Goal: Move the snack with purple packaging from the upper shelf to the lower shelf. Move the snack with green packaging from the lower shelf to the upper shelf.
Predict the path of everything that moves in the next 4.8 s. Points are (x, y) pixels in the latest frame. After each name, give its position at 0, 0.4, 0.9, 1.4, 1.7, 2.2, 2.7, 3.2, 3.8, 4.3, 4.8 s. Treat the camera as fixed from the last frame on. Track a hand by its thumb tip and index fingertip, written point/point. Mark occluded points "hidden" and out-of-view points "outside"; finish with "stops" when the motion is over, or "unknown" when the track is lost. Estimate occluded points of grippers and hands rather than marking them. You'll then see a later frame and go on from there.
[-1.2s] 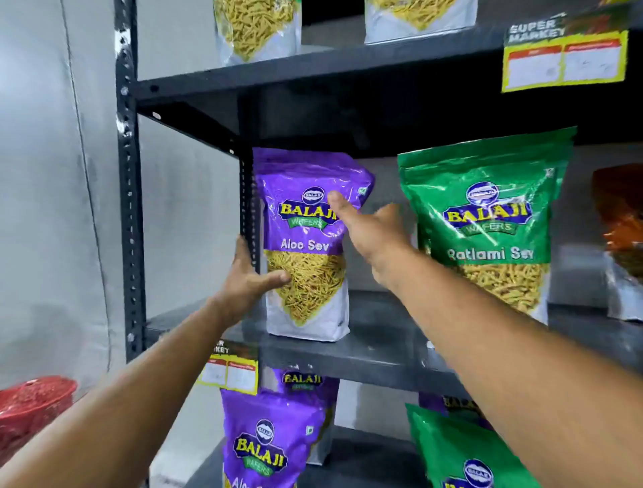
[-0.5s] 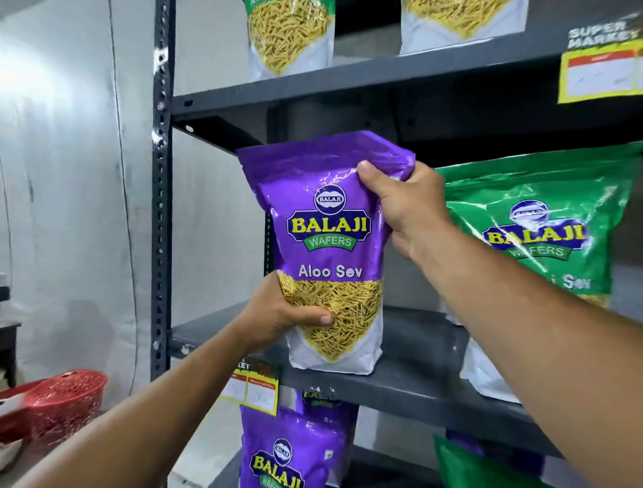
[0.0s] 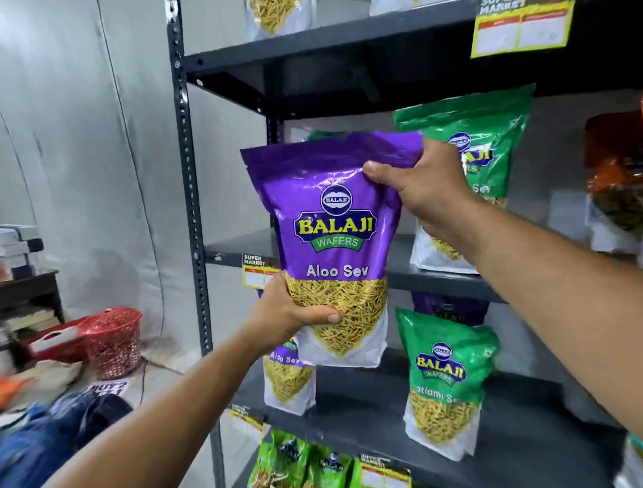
purple Balaji Aloo Sev packet: (336, 258) (349, 362) (357, 394) (359, 369) stops
green Balaji Ratlami Sev packet: (442, 384) (442, 384) (442, 384) (442, 384) (442, 384) (458, 395) (466, 419) (436, 329) (364, 208) (342, 182) (346, 188)
left hand: (336, 324)/(334, 285) (343, 426)/(323, 388) (358, 437)/(334, 391) (360, 415)/(329, 387) (428, 468)/(396, 406) (444, 460)/(424, 416) outside/(420, 465) outside/(398, 418) (357, 316)/(332, 268) (329, 253)/(321, 225) (321, 254)/(320, 222)
right hand: (362, 170)/(369, 160) (370, 293)/(374, 275) (394, 326)/(381, 324) (391, 317)/(388, 303) (443, 343)/(447, 313) (470, 344)/(470, 338) (485, 357)/(481, 341) (459, 263)/(468, 241) (389, 115)/(400, 100) (347, 110)/(352, 94) (356, 232)/(363, 204)

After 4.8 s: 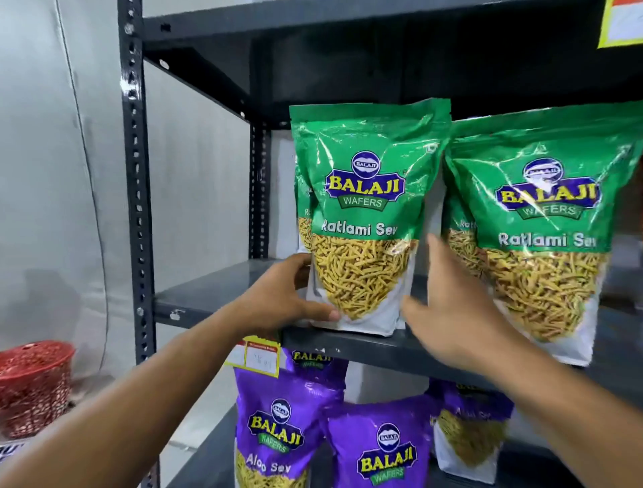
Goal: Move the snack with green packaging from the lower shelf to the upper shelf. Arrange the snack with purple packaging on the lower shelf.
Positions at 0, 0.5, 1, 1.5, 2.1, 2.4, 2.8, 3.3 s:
purple Balaji Aloo Sev packet: (384, 477) (384, 477) (384, 477) (384, 477) outside outside outside outside
green Balaji Ratlami Sev packet: (364, 221) (307, 214) (302, 212) stops
left hand: (336, 320)/(332, 270) (282, 306)/(282, 276) (258, 329)/(234, 275) outside outside outside outside outside
right hand: (400, 296)/(405, 252) (321, 309)/(350, 272) (360, 356)/(366, 296) outside outside outside outside outside

